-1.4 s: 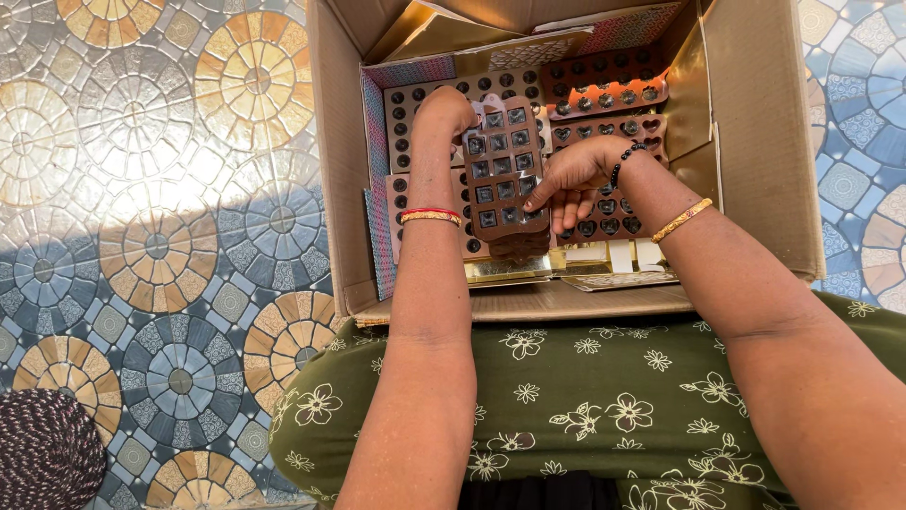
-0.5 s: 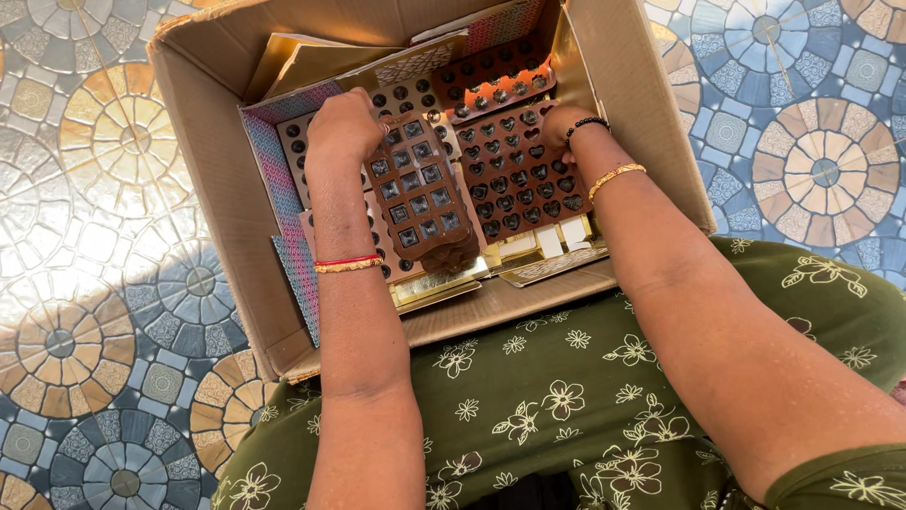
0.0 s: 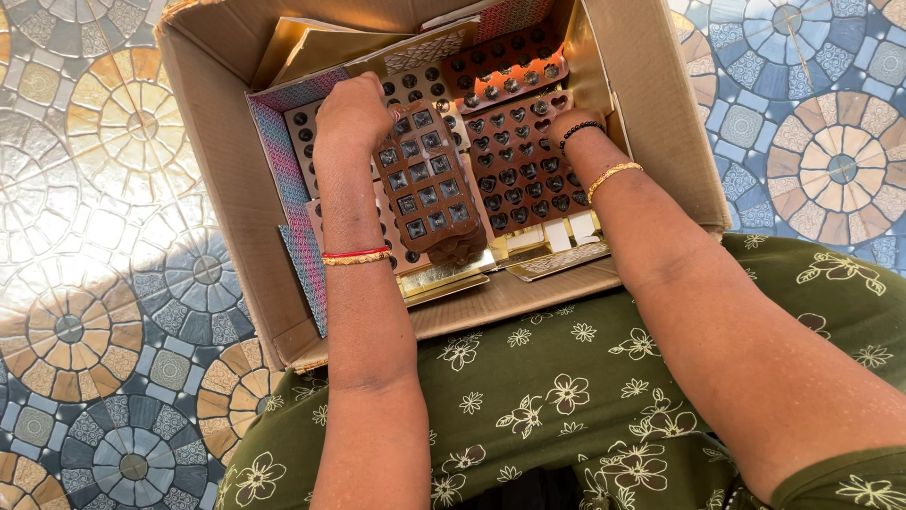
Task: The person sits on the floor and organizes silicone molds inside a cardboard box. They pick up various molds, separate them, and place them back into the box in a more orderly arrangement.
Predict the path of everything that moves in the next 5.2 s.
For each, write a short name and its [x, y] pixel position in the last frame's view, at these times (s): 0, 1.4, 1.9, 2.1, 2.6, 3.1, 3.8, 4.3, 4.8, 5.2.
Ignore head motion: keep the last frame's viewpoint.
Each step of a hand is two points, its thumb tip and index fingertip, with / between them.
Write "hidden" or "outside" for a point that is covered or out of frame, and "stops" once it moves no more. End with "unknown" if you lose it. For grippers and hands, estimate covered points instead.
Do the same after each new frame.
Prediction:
brown mixed-shape silicone mold: [534, 191] [428, 44] [402, 110] [401, 113] [401, 105] [411, 142] [417, 161] [414, 162] [426, 166] [426, 166]
brown heart-cavity silicone mold: [515, 130] [515, 130] [515, 130] [515, 130] [515, 130] [515, 130] [515, 130] [515, 130] [502, 134] [518, 150]
left hand: [399, 117]/[377, 96] [424, 37]/[408, 5] [389, 71]/[383, 66] [396, 84]/[383, 71] [390, 82]/[380, 63] [381, 106]/[388, 111] [376, 151]/[363, 159] [370, 94]/[346, 86] [416, 103]/[396, 74] [413, 104]/[396, 77]
right hand: [566, 155]/[571, 140] outside [424, 51]/[410, 54] [423, 68]/[416, 74] [421, 70]/[414, 57] [439, 104]/[437, 110] [445, 132]/[456, 142] [488, 105]/[492, 99] [514, 140]/[520, 100] [522, 156]/[529, 134]

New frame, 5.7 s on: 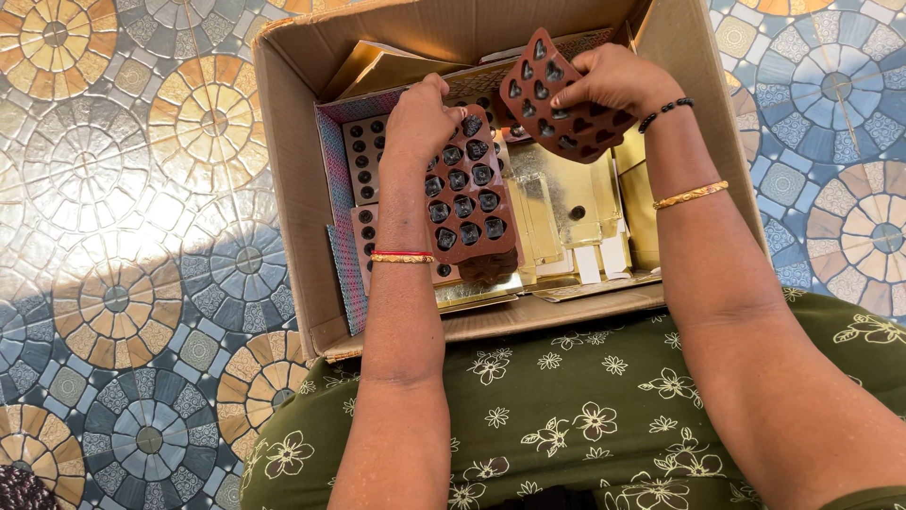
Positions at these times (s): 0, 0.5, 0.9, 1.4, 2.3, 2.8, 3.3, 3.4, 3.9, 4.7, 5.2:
brown heart-cavity silicone mold: [563, 102] [457, 140] [451, 179] [459, 178] [439, 178] [443, 180] [449, 190] [453, 191] [463, 197] [466, 188] [467, 189]
small dark heart-shaped chocolate: [576, 214] [576, 214] [576, 214] [576, 214] [454, 192] hidden hidden hidden hidden hidden hidden
left hand: [462, 114]/[441, 94] [437, 94]/[419, 91] [437, 147]/[420, 153] [438, 151]/[397, 123] [432, 179]/[415, 171] [429, 185]/[409, 178] [430, 199]/[409, 186] [422, 198]/[413, 189] [448, 211]/[432, 216] [447, 209]/[432, 202] [436, 205]/[428, 208]
right hand: [560, 107]/[560, 94] [477, 117]/[469, 119] [476, 175]/[486, 189] [544, 175]/[568, 184] [455, 190]/[451, 185] [459, 181]/[464, 178] [459, 195]/[473, 192] [456, 193]/[474, 189] [466, 201]/[481, 197] [474, 199]/[480, 192] [478, 205]/[486, 201]

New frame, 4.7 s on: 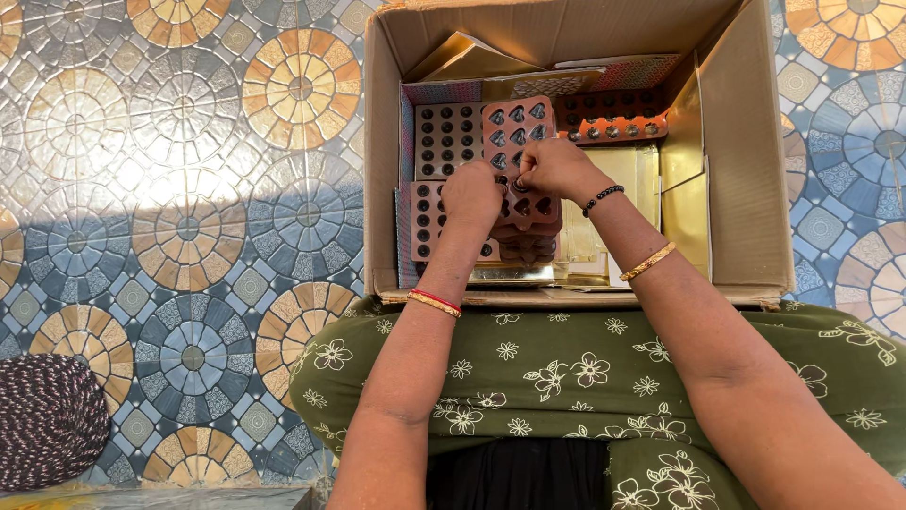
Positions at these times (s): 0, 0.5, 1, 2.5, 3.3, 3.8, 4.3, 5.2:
brown heart-cavity silicone mold: [521, 163] [520, 167] [522, 168] [522, 166] [521, 191] stops
brown flower-cavity silicone mold: [610, 116] [610, 116] [610, 116] [610, 116] [610, 116] [593, 116] [607, 108] [580, 16]
left hand: [499, 187]/[486, 179] [489, 183]/[481, 185] [498, 186]/[493, 190] [497, 190]/[491, 193] [518, 186]/[506, 145] [521, 184]/[505, 146] [520, 185]/[510, 144] [464, 99]/[493, 114]
right hand: [523, 182]/[530, 177] [525, 189]/[533, 186] [523, 190]/[533, 186] [523, 191]/[535, 185] [605, 86]/[602, 89] [588, 128]/[591, 105] [611, 122]/[594, 107] [635, 20]/outside

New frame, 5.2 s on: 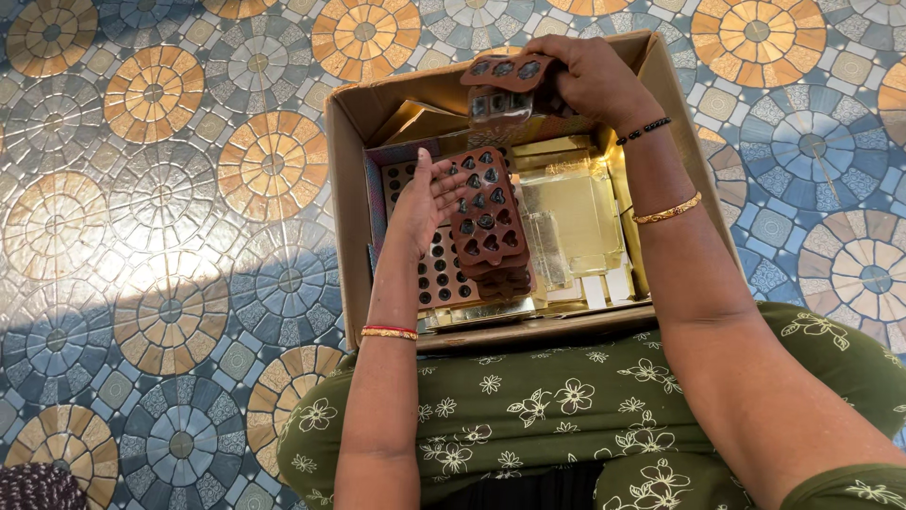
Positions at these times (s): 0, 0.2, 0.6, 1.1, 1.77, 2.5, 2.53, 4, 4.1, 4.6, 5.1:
brown flower-cavity silicone mold: [510, 74] [447, 153] [454, 187] [485, 202] [486, 200] [489, 207] [489, 207] [505, 210] [506, 203] [494, 207] [474, 192]
dark brown square-cavity silicone mold: [500, 113] [438, 223] [439, 219] [440, 217] [488, 265] stops
left hand: [421, 152]/[451, 163] [376, 161]/[444, 150] [436, 181]/[416, 157] [475, 207]/[439, 186] [473, 214]/[438, 193] [467, 200]/[457, 207] [467, 199]/[457, 207] [486, 204]/[468, 157] [484, 185]/[471, 155] [464, 177]/[462, 157] [435, 177]/[437, 150]
right hand: [556, 72]/[527, 51] [486, 127]/[454, 118] [477, 171]/[448, 162] [527, 190]/[496, 177] [520, 196]/[520, 190] [516, 191]/[521, 200] [516, 191]/[520, 200] [531, 154]/[514, 140] [529, 156]/[514, 140] [536, 153]/[503, 153] [526, 177]/[515, 159]

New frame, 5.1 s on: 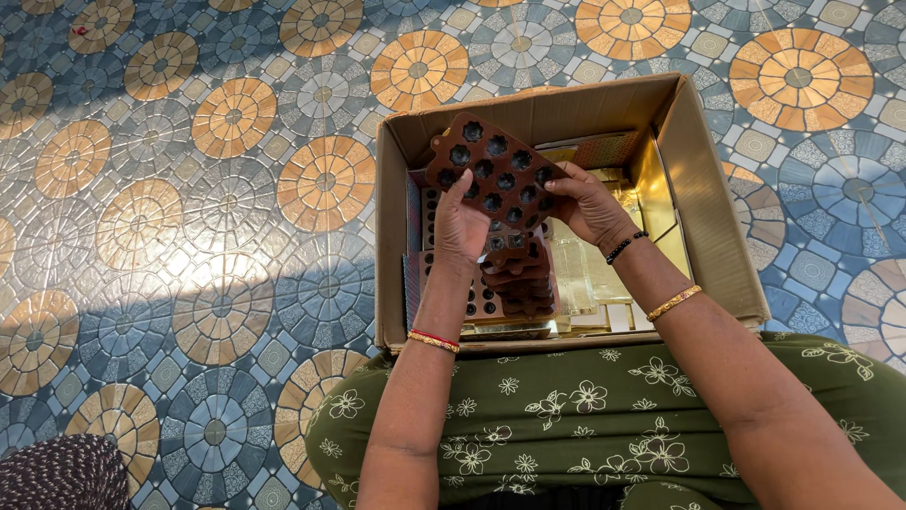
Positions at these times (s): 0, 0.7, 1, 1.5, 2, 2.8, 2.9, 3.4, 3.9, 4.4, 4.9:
brown flower-cavity silicone mold: [498, 171] [531, 173] [536, 180] [540, 183] [538, 188] [573, 155] [610, 135] [594, 156] [579, 155] [585, 174] [587, 167]
left hand: [467, 176]/[471, 156] [482, 181]/[475, 168] [483, 183]/[483, 174] [485, 187]/[487, 175] [482, 183]/[485, 178] [489, 190]/[483, 174] [487, 194]/[481, 179] [537, 247]/[510, 194] [539, 255]/[514, 199] stops
right hand: [550, 183]/[542, 168] [580, 146]/[576, 133] [585, 145]/[578, 139] [590, 144]/[581, 141] [585, 149]/[575, 146] [605, 116]/[596, 104] [618, 105]/[612, 94] [606, 135]/[611, 132] [584, 145]/[577, 142] [610, 169]/[615, 167] [574, 209]/[565, 190]

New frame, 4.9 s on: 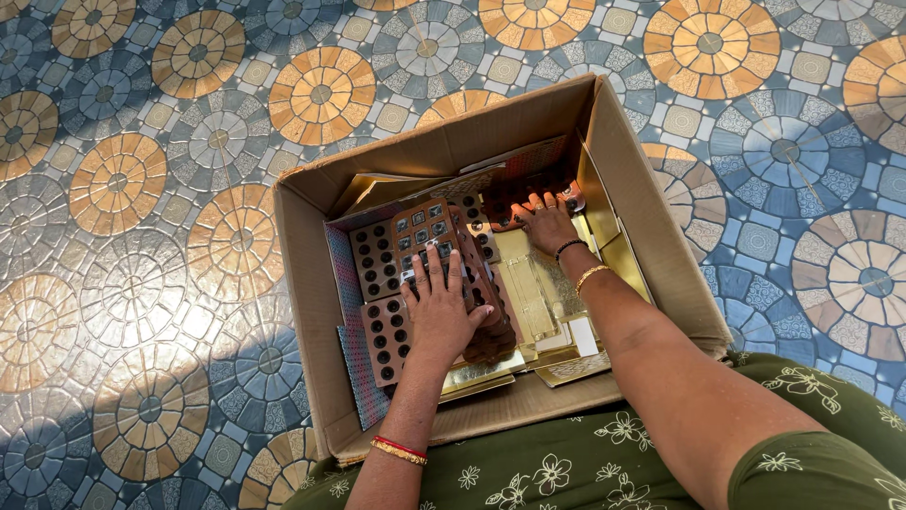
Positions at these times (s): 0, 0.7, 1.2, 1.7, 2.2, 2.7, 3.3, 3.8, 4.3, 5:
brown flower-cavity silicone mold: [531, 200] [531, 199] [529, 230] [550, 499] stops
dark brown square-cavity silicone mold: [426, 241] [426, 241] [426, 241] [450, 259] [450, 254] [440, 236] [426, 261] [389, 255] [428, 241] [575, 165]
left hand: [492, 308]/[452, 252] [492, 309]/[454, 252] [495, 308]/[457, 250] [423, 261]/[406, 253] [437, 256]/[414, 233] [434, 254]/[397, 203] [405, 246]/[393, 228] [359, 254]/[346, 226] [382, 248]/[370, 230] [458, 257]/[431, 224]
right hand: [526, 225]/[514, 204] [512, 231]/[508, 208] [510, 221]/[505, 198] [480, 215]/[483, 222] [476, 220]/[476, 221] [464, 197]/[457, 164] [458, 220]/[446, 192] [461, 251]/[436, 220] [479, 194]/[475, 177] [560, 138]/[568, 118]

